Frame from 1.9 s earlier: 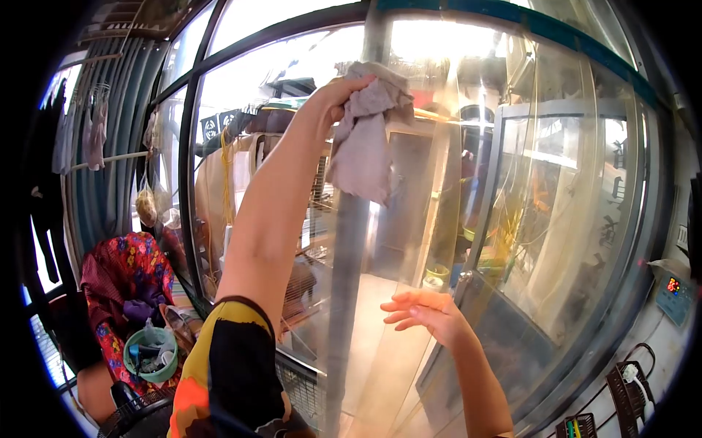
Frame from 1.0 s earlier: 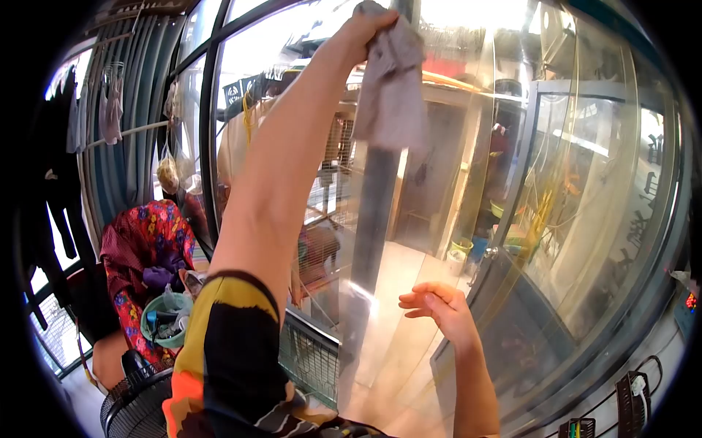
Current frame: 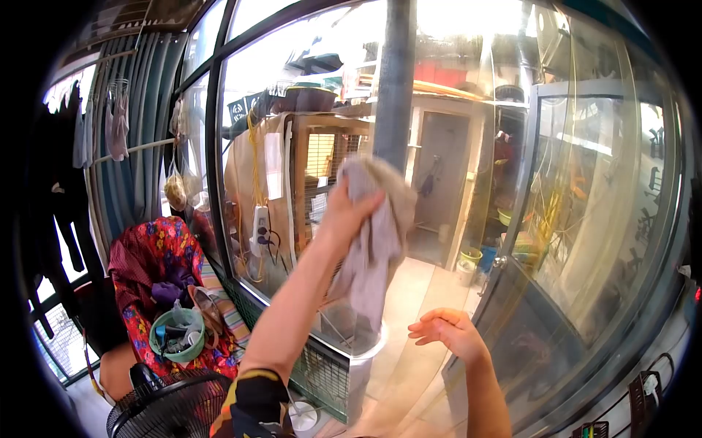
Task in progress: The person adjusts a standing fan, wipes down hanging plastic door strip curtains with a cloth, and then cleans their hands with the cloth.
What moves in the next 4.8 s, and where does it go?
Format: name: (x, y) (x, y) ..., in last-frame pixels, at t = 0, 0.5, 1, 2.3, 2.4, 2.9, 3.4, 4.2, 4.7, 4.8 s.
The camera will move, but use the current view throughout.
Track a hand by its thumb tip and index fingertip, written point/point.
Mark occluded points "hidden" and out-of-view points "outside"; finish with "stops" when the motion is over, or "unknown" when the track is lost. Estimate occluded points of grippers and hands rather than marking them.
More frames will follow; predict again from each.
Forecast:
gray cleaning cloth: (376, 230) (396, 83) (379, 290) (371, 314) (370, 281) (382, 273) (376, 307) (350, 342) (440, 268) (451, 233)
clear plastic curtain strip: (409, 246) (409, 217) (408, 221) (400, 257) (404, 286) (399, 296) (405, 312) (395, 268) (440, 195) (440, 243)
left hand: (381, 194)/(369, 173) (399, 33)/(394, 28) (380, 267)/(379, 254) (373, 287)/(363, 265) (378, 244)/(364, 223) (376, 238)/(372, 222) (377, 275)/(368, 258) (347, 339)/(347, 336) (427, 270)/(447, 230) (443, 219)/(460, 176)
right hand: (436, 322)/(424, 320) (430, 321)/(418, 320) (435, 322)/(423, 317) (425, 361)/(412, 358) (425, 361)/(412, 359) (422, 359)/(410, 354) (421, 372)/(410, 371) (415, 368)/(406, 366) (428, 379)/(418, 377) (432, 382)/(421, 380)

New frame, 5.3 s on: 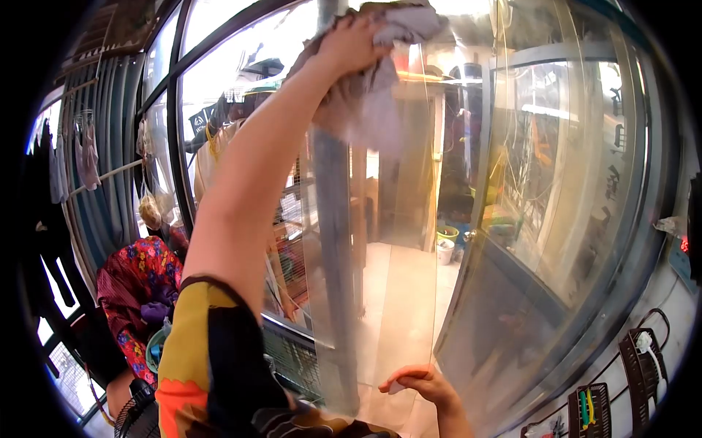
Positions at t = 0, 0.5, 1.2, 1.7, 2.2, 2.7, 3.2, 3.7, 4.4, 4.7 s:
gray cleaning cloth: (373, 77) (377, 136) (368, 180) (280, 127) (384, 93) (364, 166) (372, 78) (368, 133) (347, 302) (356, 209)
clear plastic curtain strip: (375, 219) (384, 238) (386, 251) (378, 216) (390, 206) (383, 198) (384, 185) (380, 192) (369, 217) (372, 285)
left hand: (386, 53)/(384, 28) (393, 98)/(410, 75) (376, 160)/(394, 136) (282, 111)/(300, 105) (362, 71)/(371, 69) (374, 133)/(379, 122) (368, 68)/(369, 58) (380, 124)/(379, 102) (341, 279)/(352, 262) (356, 158)/(378, 150)
right hand: (400, 380)/(390, 381) (409, 385)/(398, 386) (414, 385)/(403, 385) (421, 390)/(410, 391) (429, 389)/(419, 387) (419, 371)/(410, 371) (423, 372)/(413, 372) (416, 371)/(407, 372) (401, 364)/(392, 365) (397, 369)/(388, 370)

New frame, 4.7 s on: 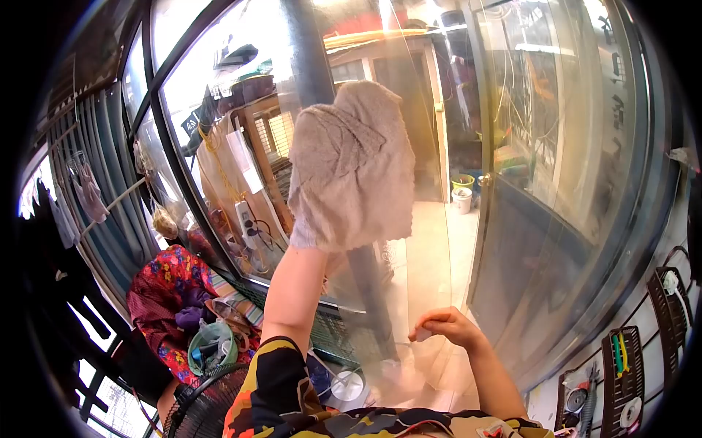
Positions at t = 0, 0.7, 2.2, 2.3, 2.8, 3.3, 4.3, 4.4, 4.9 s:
gray cleaning cloth: (353, 166) (245, 204) (373, 165) (388, 214) (379, 199) (312, 81) (346, 198) (357, 198) (353, 197)
clear plastic curtain strip: (384, 241) (370, 217) (386, 242) (389, 256) (382, 231) (373, 196) (385, 228) (389, 231) (385, 226)
left hand: (341, 117)/(364, 104) (230, 183)/(229, 158) (369, 142)/(395, 117) (395, 218)/(419, 189) (379, 179)/(391, 166) (308, 48)/(314, 31) (324, 162)/(338, 151) (330, 160)/(347, 148) (335, 164)/(354, 151)
right hand: (426, 325)/(417, 328) (423, 322)/(414, 326) (428, 327)/(419, 331) (428, 326)/(420, 330) (428, 327)/(419, 330) (429, 335)/(421, 339) (433, 335)/(425, 340) (434, 335)/(426, 339) (428, 329)/(420, 334)

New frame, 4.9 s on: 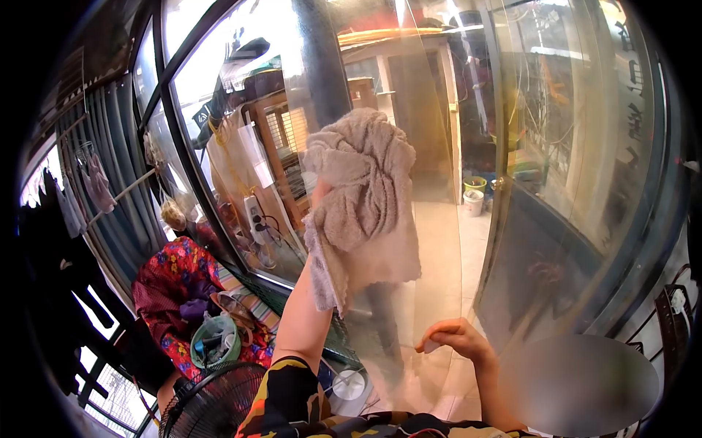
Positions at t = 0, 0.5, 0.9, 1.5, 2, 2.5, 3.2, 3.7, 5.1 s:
gray cleaning cloth: (362, 199) (385, 289) (353, 139) (341, 157) (319, 133) (362, 281) (364, 331) (365, 368) (396, 420)
clear plastic curtain strip: (395, 230) (389, 203) (385, 201) (379, 205) (380, 248) (399, 302) (403, 327) (391, 338) (409, 345)
left hand: (345, 164)/(365, 150) (383, 258)/(407, 250) (295, 100)/(325, 82) (286, 112)/(313, 95) (297, 68)/(310, 64) (367, 279)/(362, 264) (365, 330)/(364, 314) (365, 364)/(367, 358) (392, 416)/(395, 405)

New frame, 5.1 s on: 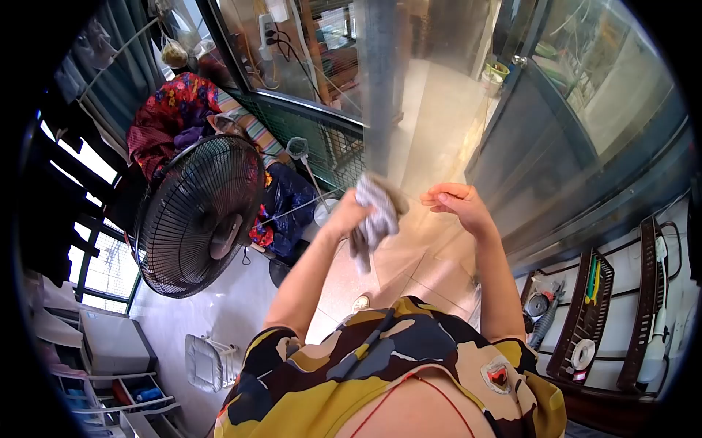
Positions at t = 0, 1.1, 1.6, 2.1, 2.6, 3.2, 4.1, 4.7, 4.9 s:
gray cleaning cloth: (378, 214) (373, 217) (363, 84) (368, 183) (369, 86) (374, 124) (373, 153) (383, 156) (383, 204)
clear plastic curtain strip: (408, 126) (412, 116) (399, 133) (407, 101) (399, 134) (409, 116) (404, 106) (407, 110) (410, 115)
left hand: (376, 207)/(381, 195) (375, 207)/(376, 202) (355, 65)/(358, 62) (370, 172)/(369, 165) (373, 69)/(374, 61) (377, 116)/(375, 100) (377, 148)/(375, 133) (389, 152)/(387, 141) (388, 200)/(385, 190)
right hand: (440, 194)/(430, 192) (443, 189)/(434, 187) (427, 188)/(419, 187) (436, 186)/(427, 183) (429, 188)/(420, 187) (433, 188)/(423, 186) (431, 186)/(422, 184) (428, 188)/(420, 187) (438, 182)/(430, 181)

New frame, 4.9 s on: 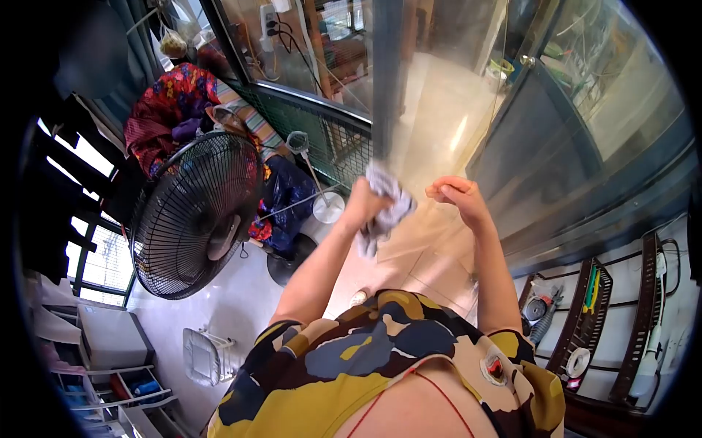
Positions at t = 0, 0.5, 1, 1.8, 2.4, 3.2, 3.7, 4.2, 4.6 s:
gray cleaning cloth: (386, 206) (340, 199) (446, 194) (415, 212) (453, 216) (406, 59) (467, 76) (430, 225) (462, 100)
clear plastic curtain strip: (417, 115) (402, 124) (385, 105) (379, 85) (395, 99) (394, 156) (401, 149) (403, 118) (406, 120)
left hand: (391, 202)/(388, 191) (335, 201)/(331, 182) (433, 221)/(438, 180) (385, 184)/(360, 142) (378, 204)/(384, 204) (380, 217)/(386, 220) (377, 209)/(385, 210) (374, 189)/(382, 191) (387, 192)/(393, 195)
right hand: (443, 187)/(435, 185) (427, 180)/(416, 176) (429, 190)/(418, 165) (434, 207)/(422, 188) (495, 198)/(481, 188) (435, 32)/(436, 16) (473, 19)/(460, 14) (432, 207)/(430, 200) (492, 33)/(480, 27)

